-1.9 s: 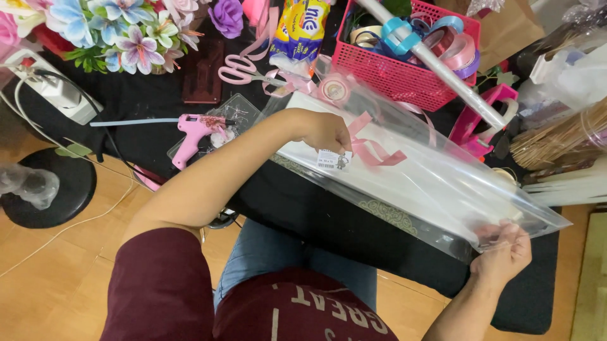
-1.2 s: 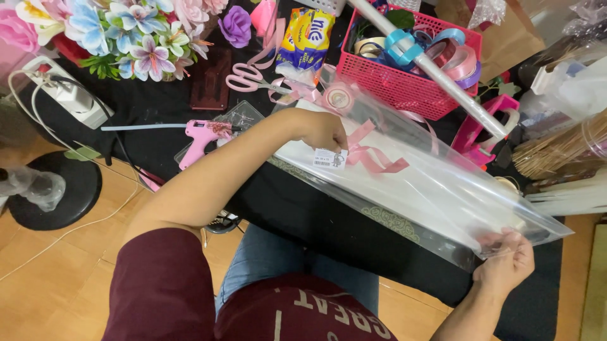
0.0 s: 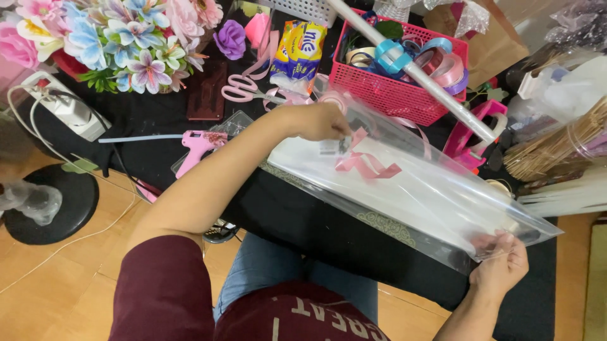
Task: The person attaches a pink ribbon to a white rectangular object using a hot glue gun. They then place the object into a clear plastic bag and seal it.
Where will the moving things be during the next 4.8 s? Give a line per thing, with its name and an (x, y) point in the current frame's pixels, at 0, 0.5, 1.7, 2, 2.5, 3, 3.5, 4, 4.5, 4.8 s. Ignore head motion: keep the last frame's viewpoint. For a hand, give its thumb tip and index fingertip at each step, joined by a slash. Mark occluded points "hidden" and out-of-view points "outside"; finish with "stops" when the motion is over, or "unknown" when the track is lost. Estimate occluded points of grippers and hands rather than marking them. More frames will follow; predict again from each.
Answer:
clear plastic bag with pink ribbon handles: (413, 180) (407, 180) (397, 190) (398, 191) (400, 192) (435, 185) (462, 166) (449, 173) (403, 213) (394, 228)
left hand: (341, 135)/(351, 137) (407, 100)/(420, 90) (310, 146)/(300, 117) (310, 148)/(305, 122) (303, 164)/(292, 118) (296, 138)/(282, 85) (309, 99)/(297, 44) (300, 120)/(301, 77) (271, 195)/(267, 156) (260, 224)/(254, 171)
right hand: (510, 233)/(498, 233) (511, 236)/(498, 233) (519, 245)/(503, 248) (516, 245)/(501, 246) (523, 244)/(504, 249) (574, 235)/(564, 232) outside outside/(587, 227) (514, 290)/(517, 280) (499, 320)/(494, 323)

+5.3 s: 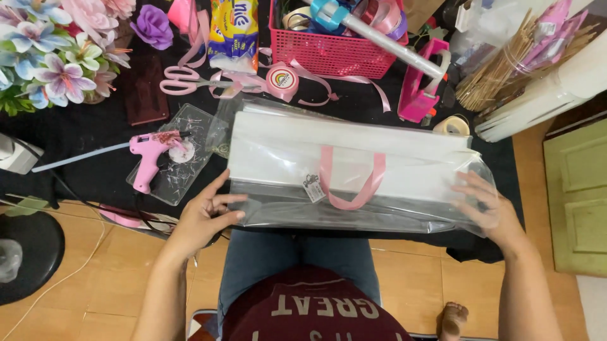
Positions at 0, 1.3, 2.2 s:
clear plastic bag with pink ribbon handles: (360, 180) (351, 159) (351, 174)
stack of folded white plastic sheets: (349, 157) (352, 138) (359, 142)
left hand: (242, 214)/(227, 169) (244, 205)/(247, 185) (222, 164)/(237, 154)
right hand: (457, 209)/(454, 191) (450, 136)/(449, 130) (435, 134)/(427, 115)

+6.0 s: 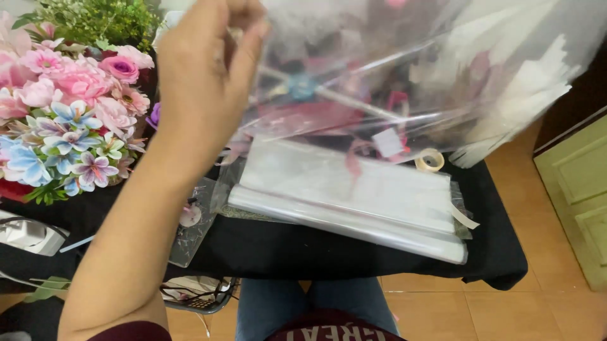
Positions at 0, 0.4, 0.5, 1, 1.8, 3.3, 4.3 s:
clear plastic bag with pink ribbon handles: (398, 81) (397, 134) (393, 133) (339, 177) (343, 177) (327, 191) (316, 171)
left hand: (262, 29)/(254, 25) (380, 234)/(373, 182) (391, 245)/(388, 235) (372, 307)/(383, 296) (289, 247)/(306, 237) (280, 222)/(290, 218) (270, 211)/(277, 210)

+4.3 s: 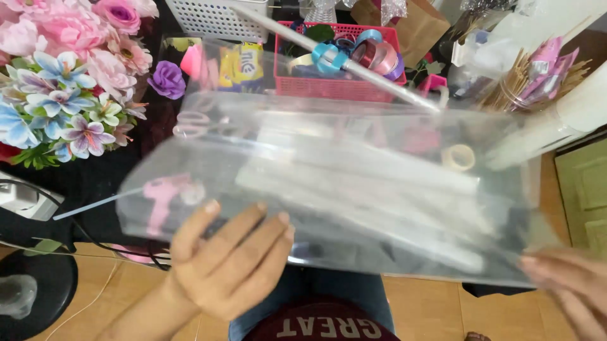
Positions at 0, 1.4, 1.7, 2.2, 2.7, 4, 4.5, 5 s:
clear plastic bag with pink ribbon handles: (337, 180) (340, 202) (340, 206) (340, 208) (343, 186) (368, 142) stops
left hand: (281, 245)/(289, 241) (272, 214)/(290, 189) (321, 281)/(331, 247) (312, 266)/(316, 267) (294, 222)/(304, 208) (285, 181)/(289, 177) (276, 170)/(281, 171) (288, 185)/(288, 179)
right hand: (549, 279)/(523, 257) (454, 237)/(457, 245) (446, 233)/(460, 220) (374, 279)/(366, 266) (428, 232)/(419, 224) (441, 214)/(432, 206) (438, 207)/(435, 202) (443, 211)/(437, 206)

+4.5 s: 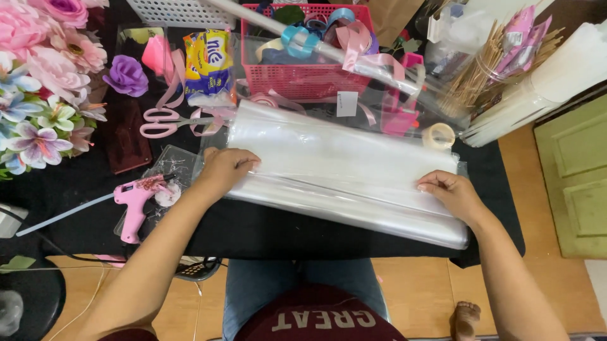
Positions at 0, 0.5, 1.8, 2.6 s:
left hand: (254, 163)/(259, 164) (267, 178)/(266, 172) (279, 178)/(282, 176) (232, 146)/(225, 150)
right hand: (420, 188)/(417, 183) (425, 192)/(419, 187) (398, 188)/(389, 180) (400, 188)/(395, 181)

